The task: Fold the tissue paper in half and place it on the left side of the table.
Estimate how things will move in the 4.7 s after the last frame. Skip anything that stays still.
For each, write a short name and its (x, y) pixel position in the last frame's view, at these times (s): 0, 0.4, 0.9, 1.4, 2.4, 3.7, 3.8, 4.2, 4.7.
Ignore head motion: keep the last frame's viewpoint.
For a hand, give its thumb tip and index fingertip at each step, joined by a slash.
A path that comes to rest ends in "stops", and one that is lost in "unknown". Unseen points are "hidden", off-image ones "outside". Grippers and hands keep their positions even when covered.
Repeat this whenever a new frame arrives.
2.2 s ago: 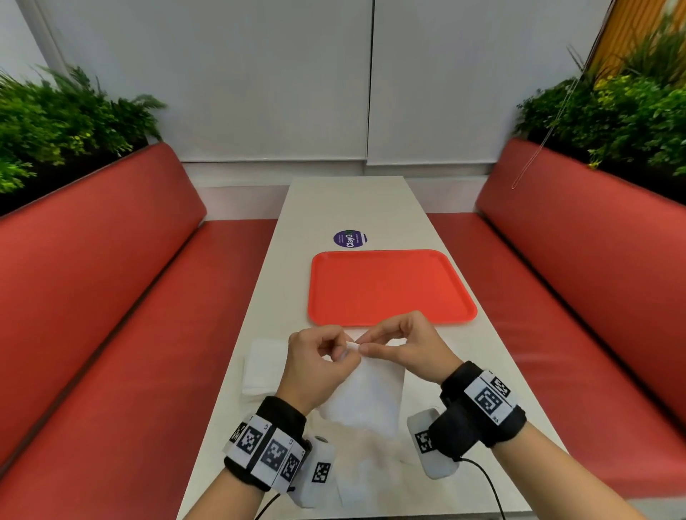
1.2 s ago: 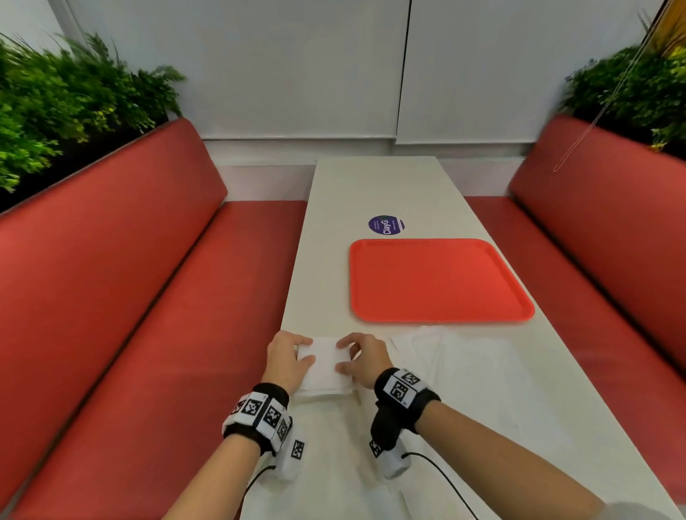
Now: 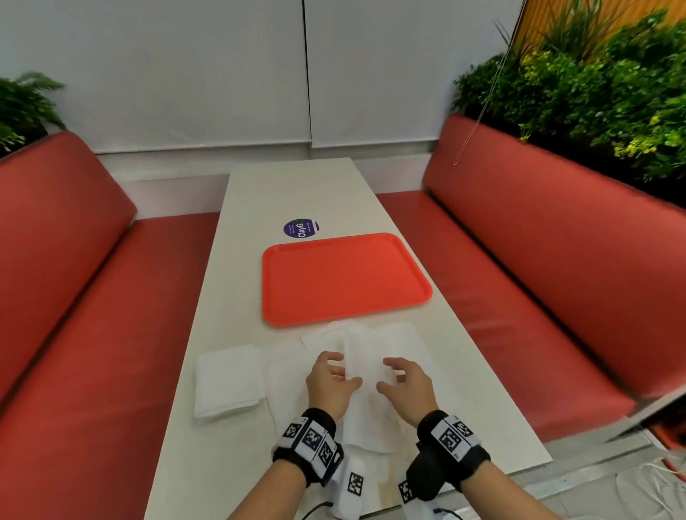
white tissue paper: (370, 388) (343, 338) (332, 311) (328, 336) (226, 374) (223, 379) (223, 379) (223, 379) hidden
white tissue paper: hidden hidden hidden hidden hidden (354, 381) (354, 381) (318, 308) (294, 285)
left hand: (360, 379)/(345, 358) (329, 329)/(334, 316) (308, 301)/(305, 296) (272, 315)/(292, 317) (189, 354)/(188, 354) (347, 381)/(324, 361) (341, 376)/(330, 367) (300, 288)/(310, 295) (291, 278)/(259, 240)
right hand: (377, 383)/(384, 360) (368, 321)/(359, 324) (344, 290)/(338, 285) (366, 305)/(355, 314) (317, 358)/(318, 362) (366, 377)/(363, 363) (366, 369)/(356, 362) (325, 288)/(320, 274) (305, 280)/(287, 228)

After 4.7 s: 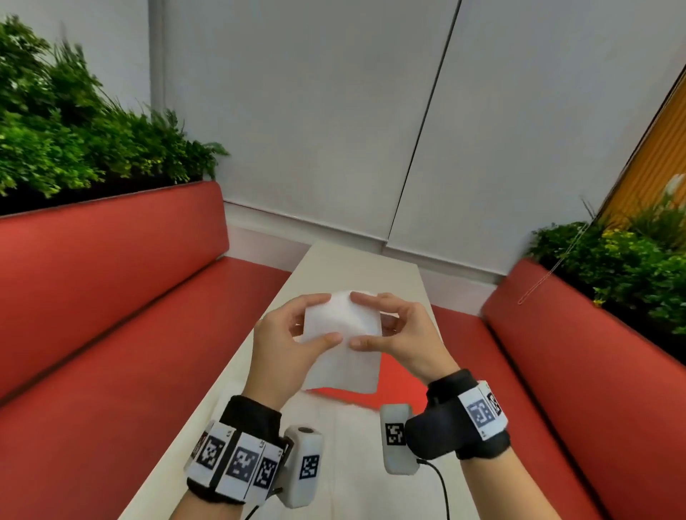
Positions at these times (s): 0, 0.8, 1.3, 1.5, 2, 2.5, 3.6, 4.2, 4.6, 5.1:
white tissue paper: (343, 343) (365, 327) (369, 371) (370, 391) (360, 387) (323, 373) (248, 409) stops
white tissue paper: hidden hidden hidden hidden hidden hidden hidden (364, 492) (370, 472) (345, 443)
left hand: (342, 338)/(331, 299) (341, 308)/(346, 328) (361, 346)/(353, 356) (366, 358)/(361, 362) (369, 348)/(365, 343) (321, 315)/(317, 322) (235, 412)/(240, 392) (353, 476)/(341, 448) (355, 457)/(360, 470) (362, 471)/(341, 471)
right hand: (351, 344)/(353, 299) (380, 300)/(378, 308) (376, 315)/(370, 317) (374, 344)/(369, 344) (371, 344)/(372, 344) (350, 356)/(352, 354) (285, 444)/(296, 426) (378, 479)/(390, 462) (393, 486)/(398, 465) (356, 448)/(364, 446)

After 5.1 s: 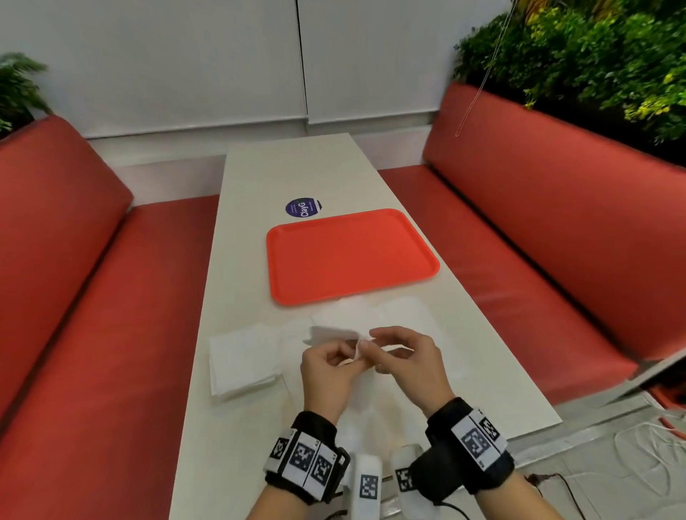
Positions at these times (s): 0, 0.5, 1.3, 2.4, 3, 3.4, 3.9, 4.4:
white tissue paper: (352, 341) (346, 339) (366, 310) (338, 316) (238, 332) (244, 336) stops
left hand: (376, 355)/(357, 366) (332, 343)/(318, 351) (333, 303)/(334, 291) (315, 303)/(310, 303) (226, 349)/(202, 328) (234, 348)/(222, 335) (360, 361)/(332, 338) (352, 343)/(337, 318)
right hand: (364, 342)/(370, 335) (387, 343)/(381, 333) (373, 291)/(366, 286) (317, 304)/(320, 304) (254, 329)/(251, 313) (281, 317)/(284, 306) (377, 357)/(375, 346) (377, 329)/(383, 342)

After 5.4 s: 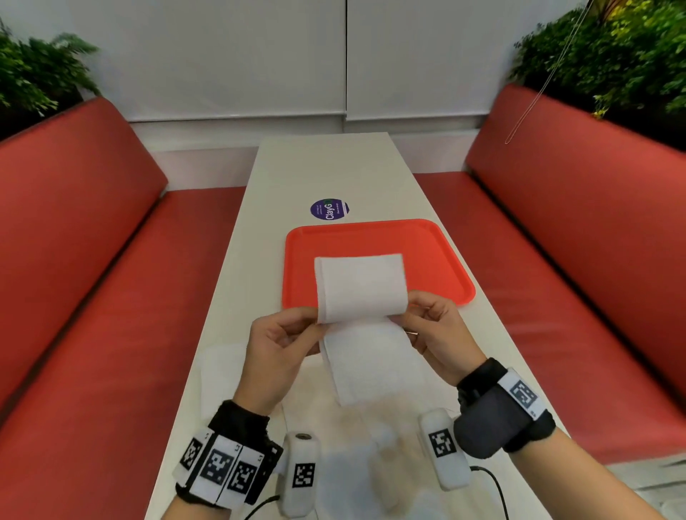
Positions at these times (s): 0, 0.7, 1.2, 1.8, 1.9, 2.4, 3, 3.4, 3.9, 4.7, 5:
white tissue paper: (364, 325) (331, 385) (225, 339) (238, 376) (232, 381) stops
white tissue paper: hidden hidden hidden hidden hidden (435, 386) (443, 380) (445, 364) (439, 368) (391, 349) (379, 320)
bunch of white tissues: hidden hidden hidden hidden hidden (439, 393) (446, 387) (446, 373) (438, 377) (455, 410) (455, 431)
left hand: (324, 323)/(332, 312) (329, 336)/(294, 350) (212, 311)/(207, 304) (235, 379)/(228, 364) (240, 366)/(230, 350) (399, 417)/(400, 377) (404, 422)/(404, 377) (413, 392)/(401, 384) (415, 351)/(424, 364) (374, 325)/(373, 321) (352, 293)/(353, 284)
right hand: (384, 312)/(380, 301) (341, 338)/(336, 331) (250, 324)/(251, 316) (250, 374)/(251, 353) (264, 363)/(263, 342) (442, 392)/(476, 358) (458, 373)/(468, 373) (468, 361)/(468, 358) (465, 370)/(471, 344) (473, 396)/(478, 375) (438, 287)/(425, 302)

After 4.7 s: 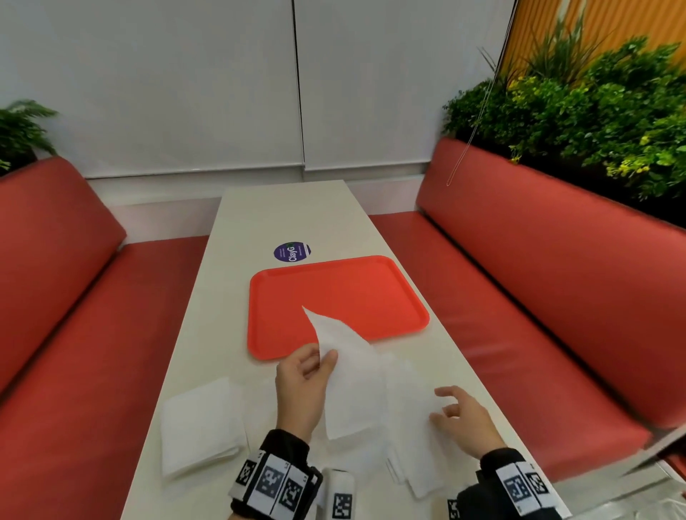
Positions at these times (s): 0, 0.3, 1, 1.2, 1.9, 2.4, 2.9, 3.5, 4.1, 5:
white tissue paper: (350, 375) (336, 348) (336, 368) (336, 370) (326, 372) (339, 408) (324, 397) (334, 430) (310, 445) (200, 430)
bunch of white tissues: (416, 429) (412, 445) hidden hidden hidden hidden hidden hidden hidden hidden
left hand: (333, 354)/(332, 351) (309, 324)/(310, 316) (282, 346)/(300, 343) (280, 351)/(293, 356) (291, 365)/(287, 338) (293, 370)/(296, 365) (303, 371)/(296, 343) (320, 404)/(319, 368) (299, 386)/(303, 395) (175, 397)/(157, 393)
right hand: (433, 415)/(436, 394) (385, 312)/(377, 328) (349, 339)/(343, 330) (357, 342)/(357, 343) (353, 354)/(347, 339) (353, 360)/(351, 359) (364, 348)/(351, 333) (320, 388)/(323, 394) (304, 394)/(304, 400) (373, 366)/(374, 376)

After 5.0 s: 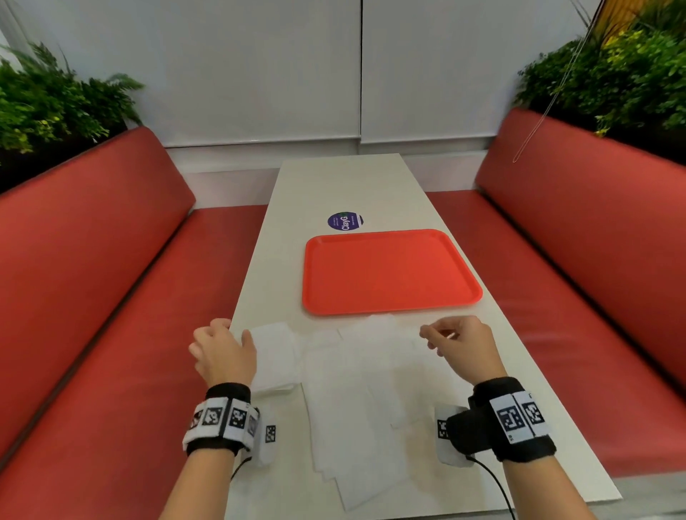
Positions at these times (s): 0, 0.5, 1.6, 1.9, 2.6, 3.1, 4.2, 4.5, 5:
white tissue paper: hidden (398, 378) (404, 368) (379, 361) (384, 362) (394, 378) (382, 375) (314, 334) (270, 353)
left hand: (244, 333)/(229, 328) (384, 367)/(367, 348) (391, 350)/(377, 312) (367, 338)/(346, 294) (369, 331)/(359, 315) (376, 355)/(386, 335) (379, 324)/(382, 328) (286, 296)/(288, 303) (240, 328)/(225, 333)
right hand: (424, 327)/(424, 337) (405, 386)/(411, 372) (421, 328)/(417, 341) (406, 341)/(405, 351) (424, 343)/(417, 345) (399, 333)/(390, 336) (381, 333)/(381, 332) (414, 337)/(414, 340) (438, 327)/(439, 328)

